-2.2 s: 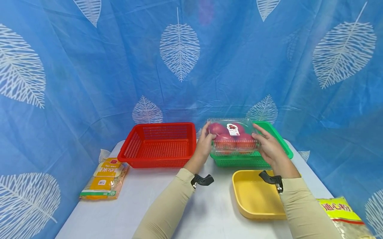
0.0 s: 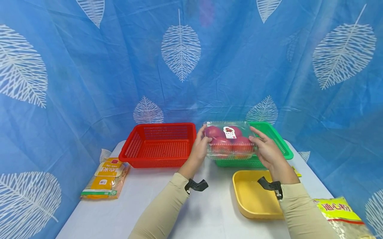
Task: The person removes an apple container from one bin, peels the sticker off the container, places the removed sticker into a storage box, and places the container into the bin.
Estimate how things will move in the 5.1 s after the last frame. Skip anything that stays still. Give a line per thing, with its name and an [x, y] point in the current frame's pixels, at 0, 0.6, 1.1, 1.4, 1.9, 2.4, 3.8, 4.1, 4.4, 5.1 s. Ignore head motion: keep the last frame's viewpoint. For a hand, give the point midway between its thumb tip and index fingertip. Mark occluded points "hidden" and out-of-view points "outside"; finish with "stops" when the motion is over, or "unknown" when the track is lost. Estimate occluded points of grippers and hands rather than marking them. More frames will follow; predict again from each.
clear plastic container of apples: [229, 139] [229, 140] [228, 141] [227, 142] [225, 143] [223, 144] [218, 147] [218, 147] [217, 148] [213, 150]
white fruit label sticker: [230, 133] [229, 133] [228, 134] [227, 135] [225, 136] [223, 137] [219, 140] [218, 140] [217, 141] [214, 143]
left hand: [209, 131] [209, 132] [208, 132] [207, 133] [204, 134] [203, 135] [198, 139] [197, 139] [196, 140] [192, 142]
right hand: [253, 131] [251, 132] [251, 133] [250, 134] [249, 135] [247, 137] [243, 140] [242, 140] [241, 141] [238, 143]

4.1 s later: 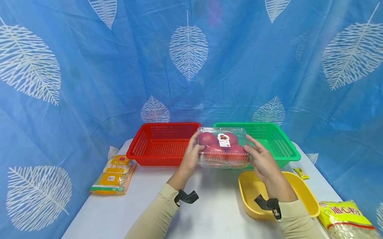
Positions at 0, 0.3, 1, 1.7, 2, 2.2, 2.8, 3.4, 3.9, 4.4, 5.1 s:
clear plastic container of apples: [224, 147] [223, 148] [219, 150] [216, 152] [214, 154] [213, 154] [210, 157] [205, 160] [204, 162] [205, 165] [206, 170]
white fruit label sticker: [224, 140] [223, 141] [220, 143] [216, 146] [215, 147] [215, 148] [210, 150] [206, 153] [204, 156] [206, 159] [207, 164]
left hand: [203, 138] [202, 139] [198, 141] [194, 145] [193, 147] [192, 147] [188, 150] [182, 153] [180, 156] [181, 159] [182, 164]
right hand: [248, 140] [247, 141] [245, 143] [241, 146] [240, 148] [239, 148] [236, 151] [231, 154] [229, 157] [230, 160] [232, 164]

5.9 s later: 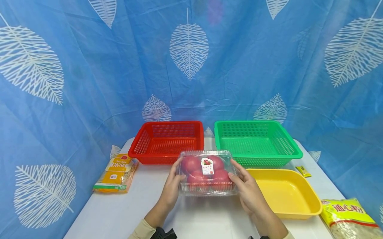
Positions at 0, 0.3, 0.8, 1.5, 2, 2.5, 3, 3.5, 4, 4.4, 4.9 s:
clear plastic container of apples: [207, 173] [208, 175] [207, 178] [207, 180] [206, 182] [205, 184] stops
white fruit label sticker: [208, 166] [208, 168] [208, 171] [208, 174] [207, 176] [205, 177] stops
left hand: [184, 167] [185, 168] [184, 172] [184, 175] [183, 177] [182, 178] [183, 180] stops
right hand: [231, 167] [232, 169] [232, 172] [232, 175] [231, 177] [230, 179] [230, 181] [230, 181] [231, 186] [232, 193] [231, 186]

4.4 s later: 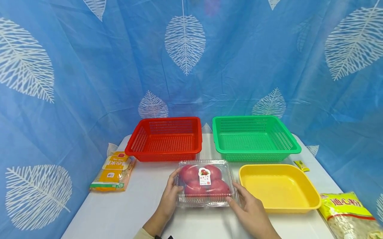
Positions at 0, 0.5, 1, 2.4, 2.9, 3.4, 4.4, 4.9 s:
right hand: [231, 190] [230, 183] [217, 178] [203, 178] [202, 180] stops

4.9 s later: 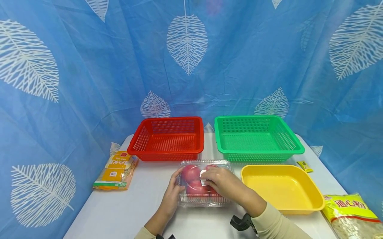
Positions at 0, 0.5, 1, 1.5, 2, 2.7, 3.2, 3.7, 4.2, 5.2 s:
right hand: [204, 182] [204, 182] [205, 181] [204, 181] [202, 180] [202, 183] [203, 184] [204, 181] [203, 179] [207, 172]

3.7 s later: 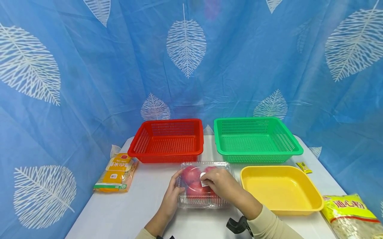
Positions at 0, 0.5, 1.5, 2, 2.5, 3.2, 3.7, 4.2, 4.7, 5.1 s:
white fruit label sticker: [205, 179] [205, 178] [208, 173] [215, 169] [220, 168] [231, 168] [242, 171] [252, 175] [258, 177] [255, 183]
right hand: [203, 182] [203, 180] [207, 173] [214, 169] [219, 169] [231, 170] [242, 171] [252, 173] [257, 175] [260, 176]

